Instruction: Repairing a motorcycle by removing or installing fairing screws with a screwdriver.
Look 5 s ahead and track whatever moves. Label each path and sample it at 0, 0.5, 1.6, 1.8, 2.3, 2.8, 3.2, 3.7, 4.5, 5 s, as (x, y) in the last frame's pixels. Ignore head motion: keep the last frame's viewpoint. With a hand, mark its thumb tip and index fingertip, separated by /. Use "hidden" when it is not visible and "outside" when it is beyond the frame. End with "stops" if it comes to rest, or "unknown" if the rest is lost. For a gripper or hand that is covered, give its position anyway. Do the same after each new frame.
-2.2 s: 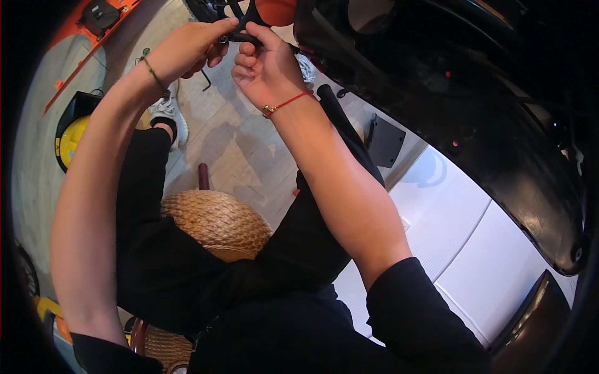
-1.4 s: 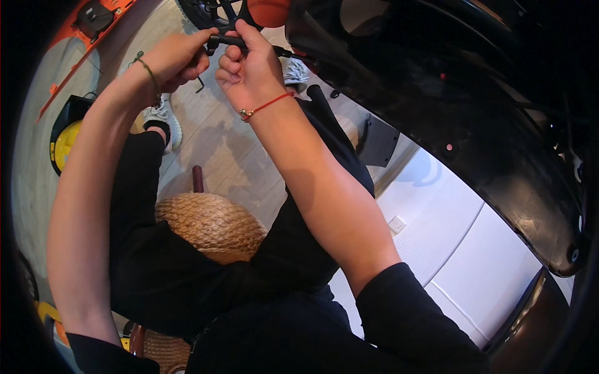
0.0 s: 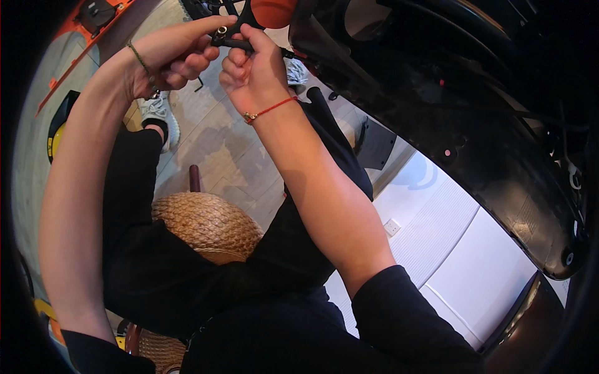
black L-handled socket screwdriver: (251, 46) (252, 42) (260, 42) (254, 40) (255, 41) (258, 46) (259, 49) (262, 47) (264, 52) (271, 58)
left hand: (232, 19)/(204, 54) (231, 29)/(209, 51) (230, 33)/(229, 15) (241, 22)/(217, 56) (237, 34)/(220, 53) (225, 49)/(216, 38) (236, 31)/(211, 59) (237, 46)/(231, 24) (248, 23)/(211, 54) (242, 65)/(223, 43)
right hand: (249, 27)/(237, 39) (253, 22)/(242, 33) (263, 21)/(253, 34) (260, 21)/(250, 32) (261, 21)/(251, 34) (265, 27)/(254, 39) (260, 29)/(251, 42) (271, 26)/(255, 40) (271, 30)/(262, 45) (293, 33)/(269, 48)

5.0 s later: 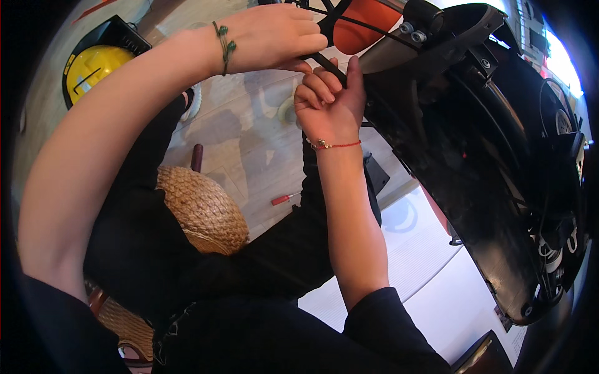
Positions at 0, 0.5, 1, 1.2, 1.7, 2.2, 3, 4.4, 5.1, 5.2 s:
black L-handled socket screwdriver: (338, 74) (340, 73) (342, 70) (340, 71) (334, 71) (338, 68) (335, 73) (348, 83) (335, 72) (337, 76)
left hand: (312, 69)/(304, 41) (330, 39)/(284, 60) (328, 44)/(307, 55) (322, 59)/(318, 47) (338, 46)/(299, 76) (326, 70)/(308, 68) (332, 44)/(299, 74) (346, 75)/(323, 87) (320, 73)/(297, 52) (322, 47)/(297, 39)
right hand: (360, 60)/(338, 65) (348, 59)/(334, 61) (352, 58)/(337, 61) (358, 54)/(333, 66) (345, 51)/(330, 68) (354, 51)/(338, 76) (345, 58)/(332, 63) (362, 64)/(338, 73) (344, 57)/(335, 68) (342, 60)/(337, 73)

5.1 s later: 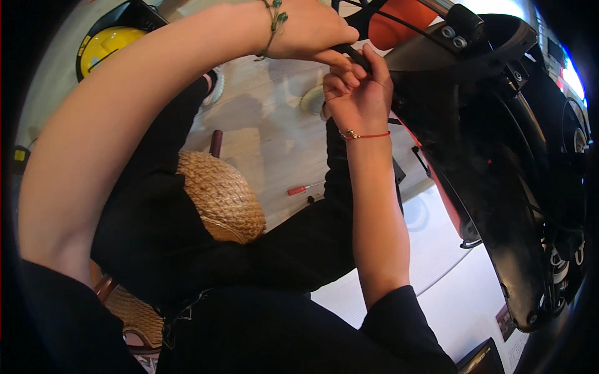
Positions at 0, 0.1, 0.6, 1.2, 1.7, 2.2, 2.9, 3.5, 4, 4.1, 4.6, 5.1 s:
black L-handled socket screwdriver: (363, 63) (365, 67) (326, 48) (281, 94) (297, 126) (317, 128) (350, 114) (360, 116) (357, 115) (357, 115) (346, 111) (345, 133)
small metal screw: hidden hidden hidden hidden hidden hidden hidden (302, 81) (300, 79) (299, 79) (319, 85) (345, 94)
left hand: (348, 63)/(324, 40) (351, 36)/(323, 27) outside (250, 11)/(255, 17) (309, 85)/(308, 91) (306, 76)/(307, 81) (312, 83)/(312, 87) (305, 86)/(310, 89) (312, 81)/(310, 85) (312, 82)/(308, 87) (293, 62)/(292, 72) (352, 84)/(346, 92)
right hand: (372, 47)/(363, 58) (371, 51)/(365, 63) (336, 30)/(302, 41) (240, 88)/(237, 97) (271, 124)/(263, 135) (305, 122)/(300, 127) (348, 117)/(339, 111) (357, 118)/(352, 112) (352, 119)/(347, 112) (353, 118)/(348, 111) (347, 115)/(336, 101) (342, 145)/(334, 126)

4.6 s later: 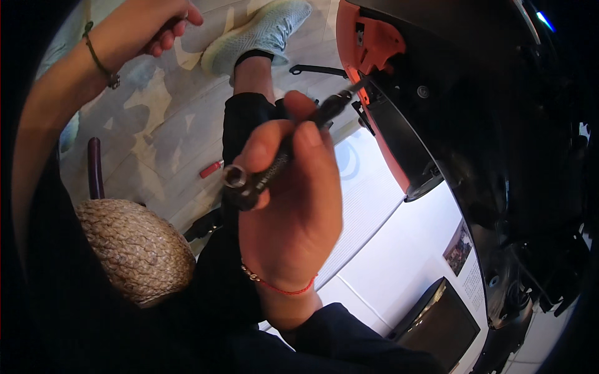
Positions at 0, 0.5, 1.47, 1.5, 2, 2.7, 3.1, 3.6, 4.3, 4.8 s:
black L-handled socket screwdriver: (311, 124) (309, 175) (316, 178) (316, 177) (314, 156) (284, 170) (289, 169) (313, 115) (294, 127) (291, 134)
small metal screw: (241, 50) (302, 75) (339, 98) (340, 97) (332, 90) hidden hidden hidden (359, 77) (364, 79)
left hand: (193, 9)/(191, 28) (324, 59)/(300, 69) (366, 90)/(332, 95) (367, 89)/(333, 94) (360, 79)/(335, 84) (369, 68)/(346, 68) (378, 74)/(354, 73) (357, 78)/(347, 90) (358, 88)/(344, 89) (365, 87)/(349, 86)
right hand: (316, 137)/(286, 96) (309, 206)/(283, 155) (317, 202)/(297, 174) (317, 201)/(298, 174) (315, 180)/(298, 157) (313, 146)/(300, 125) (321, 141)/(310, 122) (316, 132)/(309, 111) (283, 151)/(286, 124) (274, 149)/(275, 125)

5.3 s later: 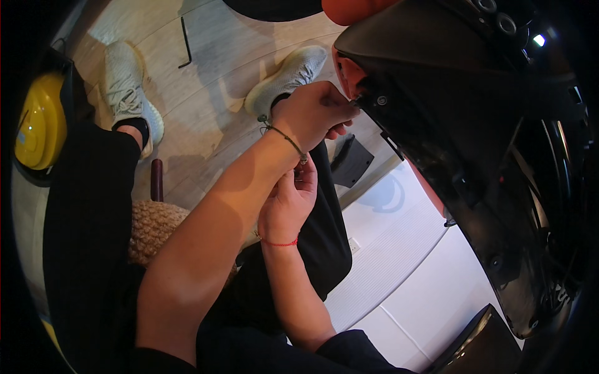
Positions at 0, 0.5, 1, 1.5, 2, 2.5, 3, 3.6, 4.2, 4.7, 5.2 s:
black L-handled socket screwdriver: (305, 157) (313, 138) (311, 136) (312, 140) (315, 142) (320, 143) (314, 142) (316, 150) (309, 145) (324, 156) (315, 151)
left hand: (354, 109)/(345, 112) (347, 104)/(353, 114) (348, 105)/(349, 111) (344, 102)/(353, 114) (354, 109)/(351, 112) (357, 110)/(356, 118) (346, 105)/(348, 119) (356, 118)/(346, 128) (344, 114)/(340, 126) (351, 131)/(344, 126) (348, 130)/(337, 123)
right hand: (286, 162)/(297, 149) (285, 160)/(296, 146) (285, 156)/(288, 147) (305, 162)/(292, 147) (307, 163)/(292, 173) (302, 163)/(293, 149) (304, 160)/(271, 158) (301, 163)/(296, 173) (299, 162)/(299, 189) (315, 175)/(313, 170) (317, 176)/(304, 181)

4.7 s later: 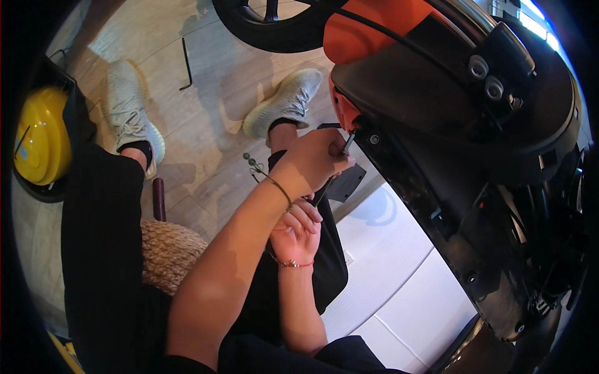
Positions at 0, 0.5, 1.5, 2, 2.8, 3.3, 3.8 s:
black L-handled socket screwdriver: (327, 184) (319, 180) (320, 181) (326, 180) (345, 200) (372, 257) (367, 248)
left hand: (352, 162)/(345, 157) (349, 161)/(339, 153) (351, 154)/(344, 160) (354, 146)/(353, 160) (355, 153)/(351, 156) (353, 129)/(342, 111) (331, 138)/(325, 126)
right hand: (318, 200)/(316, 196) (320, 202)/(309, 207) (315, 199)/(298, 195) (315, 198)/(297, 198) (347, 229)/(328, 231) (366, 277)/(358, 266) (366, 267)/(362, 258)

